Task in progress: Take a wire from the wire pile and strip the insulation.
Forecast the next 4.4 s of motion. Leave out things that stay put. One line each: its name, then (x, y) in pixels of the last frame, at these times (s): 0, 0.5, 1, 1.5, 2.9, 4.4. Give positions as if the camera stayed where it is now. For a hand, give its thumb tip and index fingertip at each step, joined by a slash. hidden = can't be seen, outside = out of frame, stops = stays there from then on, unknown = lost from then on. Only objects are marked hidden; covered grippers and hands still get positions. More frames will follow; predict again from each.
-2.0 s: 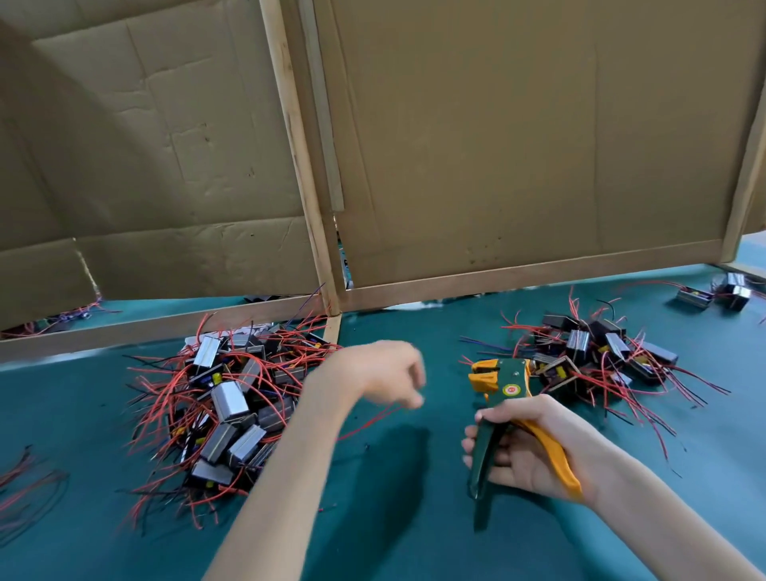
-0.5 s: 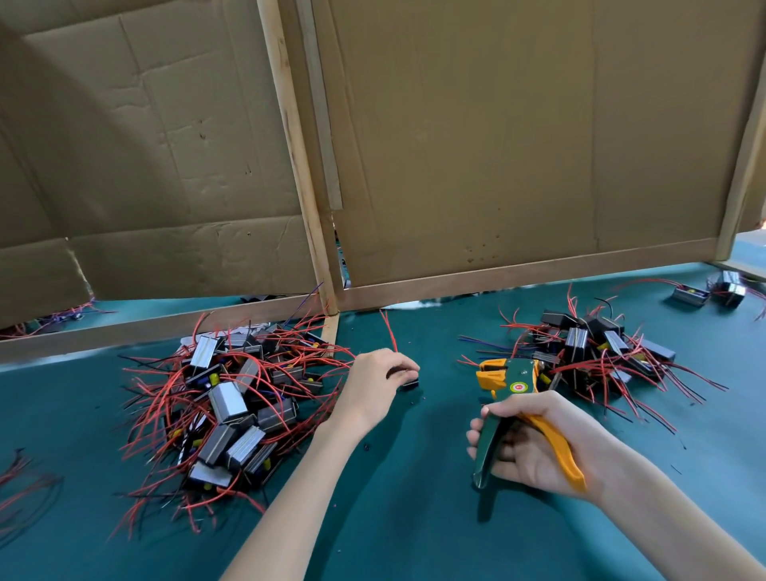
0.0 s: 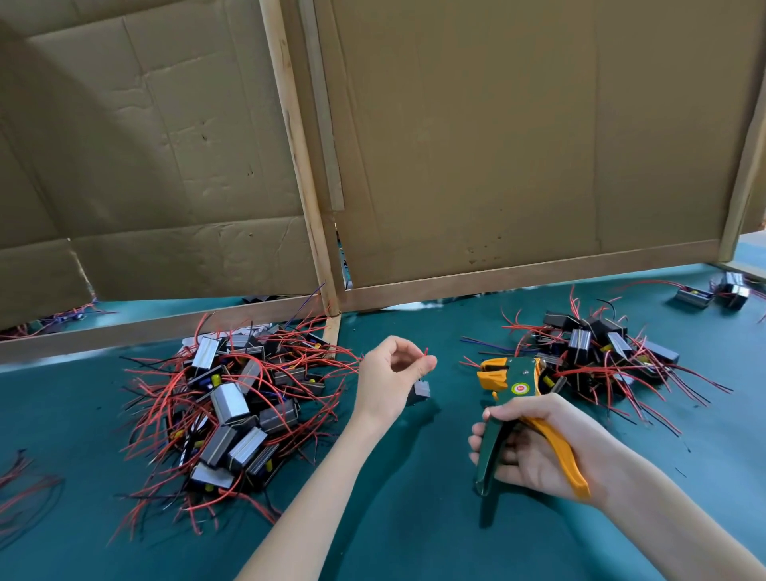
small grey module with red and black wires: (420, 388) (418, 392) (420, 395) (422, 396) (405, 381) (392, 384)
left hand: (434, 360)/(422, 359) (447, 385)/(438, 385) (447, 385)/(437, 387) (448, 387)/(438, 392) (446, 343)/(450, 351) (441, 348)/(449, 365)
right hand: (487, 424)/(478, 425) (487, 425)/(480, 426) (488, 424)/(478, 424) (487, 423)/(478, 424) (470, 452)/(480, 446) (471, 456)/(475, 451)

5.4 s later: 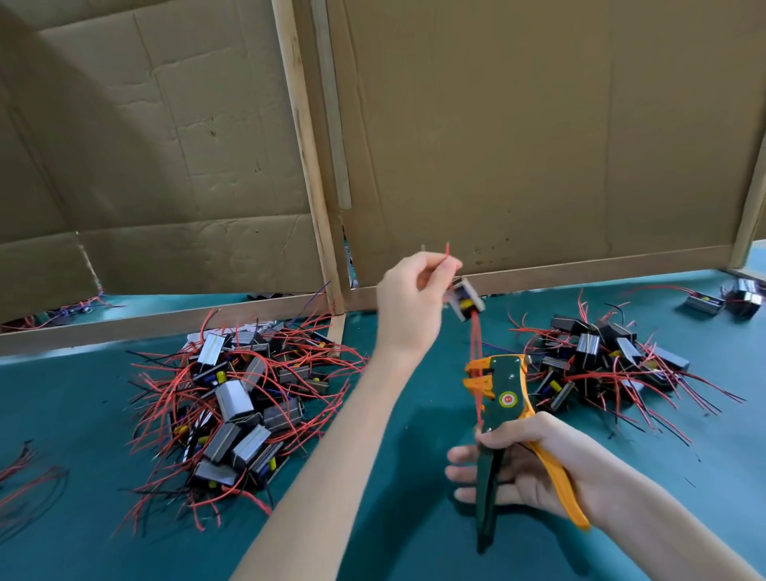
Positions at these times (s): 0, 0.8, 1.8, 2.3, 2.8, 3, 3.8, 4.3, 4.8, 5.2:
green and yellow wire stripper: (509, 417) (504, 412) (510, 395) (508, 394) (516, 398) (516, 399) (528, 393) (520, 402) (516, 408) (513, 415)
small grey module with red and black wires: (211, 349) hidden (378, 313) (388, 331) (394, 362) (395, 364) (406, 362) (420, 365) (416, 390) (400, 396)
left hand: (445, 263)/(456, 268) (226, 331)/(230, 312) (408, 305)/(406, 303) (427, 322)/(428, 322) (449, 337)/(453, 342) (448, 338)/(451, 345) (426, 321)/(430, 338) (454, 324)/(458, 332) (447, 340)/(454, 349) (439, 348)/(451, 356)
right hand: (476, 461)/(469, 448) (487, 423)/(460, 424) (493, 408)/(465, 401) (478, 414)/(457, 401) (476, 441)/(467, 409) (474, 448)/(464, 417) (478, 423)/(478, 416) (473, 452)/(468, 427) (469, 460)/(471, 441) (471, 468)/(474, 453)

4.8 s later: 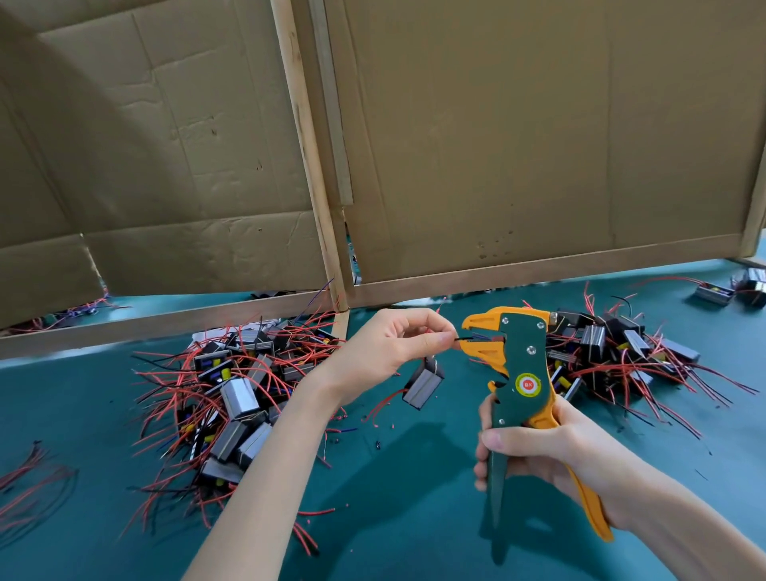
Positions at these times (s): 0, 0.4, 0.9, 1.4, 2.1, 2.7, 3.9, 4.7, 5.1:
green and yellow wire stripper: (524, 403) (522, 410) (519, 410) (522, 401) (524, 398) (524, 399) (540, 390) (529, 391) (529, 396)
small grey module with red and black wires: (423, 386) (408, 391) (414, 398) (488, 284) hidden hidden hidden hidden hidden
small grey module with red and black wires: (259, 370) (259, 370) (259, 370) (259, 370) (268, 337) (276, 309) (408, 409) (398, 374) (397, 374)
left hand: (453, 335)/(461, 344) (445, 343)/(458, 351) (436, 355)/(448, 365) (481, 265)/(492, 268) (262, 347)/(267, 339) (274, 309)/(281, 297) (422, 380)/(431, 373) (450, 322)/(449, 326) (455, 320)/(460, 324)
right hand: (478, 455)/(480, 437) (480, 464)/(483, 449) (461, 448)/(490, 458) (485, 437)/(476, 429) (485, 442)/(483, 426) (489, 436)/(483, 427) (500, 415)/(495, 410) (491, 436)/(481, 417) (491, 449)/(485, 429)

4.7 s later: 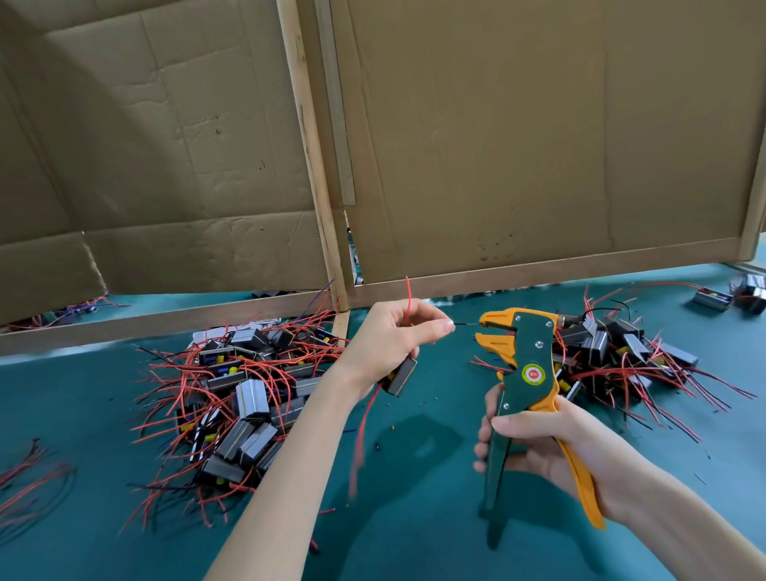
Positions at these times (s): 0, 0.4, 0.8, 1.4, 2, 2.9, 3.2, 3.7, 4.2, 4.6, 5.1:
green and yellow wire stripper: (529, 393) (530, 398) (529, 400) (544, 396) (535, 391) (528, 408) stops
small grey module with red and black wires: (400, 375) (399, 375) (402, 379) (410, 387) (404, 372) (385, 373) (387, 376) (387, 386) hidden hidden hidden
left hand: (451, 324)/(450, 327) (456, 322)/(461, 326) (464, 334)/(462, 339) (449, 317)/(440, 327) (459, 330)/(466, 325) (457, 344)/(461, 346) (460, 347)/(465, 349) (457, 355)/(457, 361) (527, 256)/(534, 253) (394, 349)/(409, 350) (318, 403)/(316, 376)
right hand: (491, 438)/(481, 419) (492, 450)/(485, 431) (486, 452)/(483, 436) (474, 429)/(512, 445) (490, 432)/(485, 418) (491, 466)/(492, 449) (489, 469)/(493, 451) (467, 445)/(489, 452) (490, 433)/(487, 435) stops

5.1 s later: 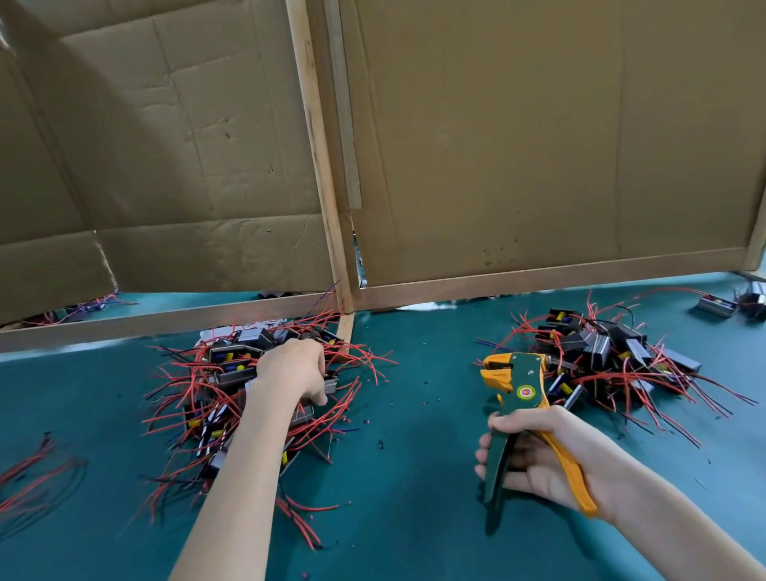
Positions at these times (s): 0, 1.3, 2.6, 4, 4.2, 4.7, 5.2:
green and yellow wire stripper: (525, 407) (529, 401) (523, 416) (541, 390) (536, 389) (529, 400) (525, 413)
small grey module with red and black wires: (321, 387) (429, 374) (402, 381) (437, 390) (434, 371) (426, 377) (418, 393)
left hand: (322, 402)/(320, 375) (445, 345)/(447, 361) (446, 355)/(449, 364) (456, 380)/(460, 394) (451, 348)/(466, 347) (453, 335)/(461, 355) (457, 354)/(462, 377)
right hand: (489, 435)/(486, 436) (489, 431)/(485, 424) (480, 467)/(492, 459) (502, 412)/(495, 414) (499, 421)/(490, 416) (495, 443)/(491, 439) (489, 458)/(494, 457)

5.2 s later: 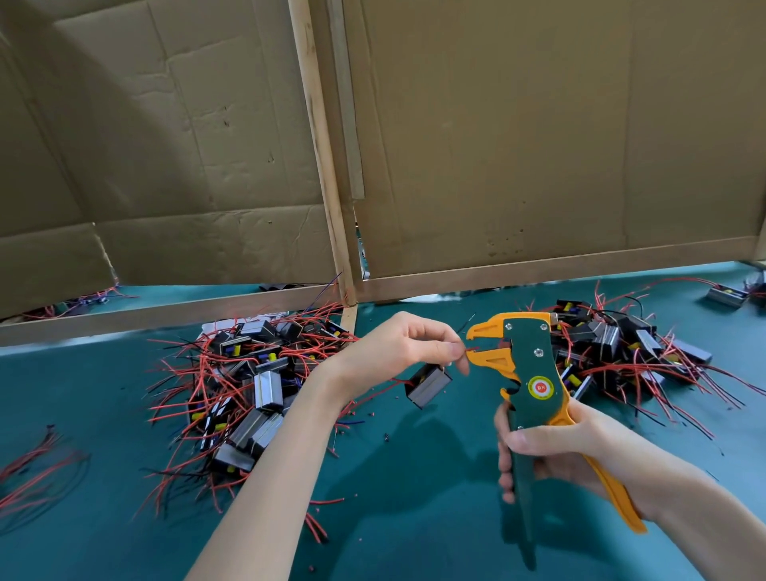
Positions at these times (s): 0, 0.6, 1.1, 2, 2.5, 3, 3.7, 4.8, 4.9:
green and yellow wire stripper: (537, 406) (523, 406) (533, 397) (530, 401) (538, 395) (554, 387) (554, 388) (537, 389) (537, 387)
small grey module with red and black wires: (427, 386) (425, 393) (471, 372) (551, 335) (551, 335) hidden hidden hidden hidden
small grey module with red and black wires: hidden hidden hidden hidden (387, 307) (429, 390) (428, 389) (410, 366) (405, 366)
left hand: (466, 346)/(472, 370) (454, 353)/(461, 372) (520, 249)/(527, 247) (271, 359)/(291, 350) (412, 326)/(414, 289) (369, 371)/(415, 357) (449, 404)/(455, 397) (431, 320)/(441, 318) (438, 319)/(442, 314)
right hand: (500, 452)/(506, 451) (481, 448)/(483, 445) (495, 440)/(490, 431) (502, 436)/(492, 428) (506, 427)/(497, 420) (517, 408)/(511, 406) (516, 411)/(509, 405) (500, 421)/(493, 416) (500, 423)/(491, 418)

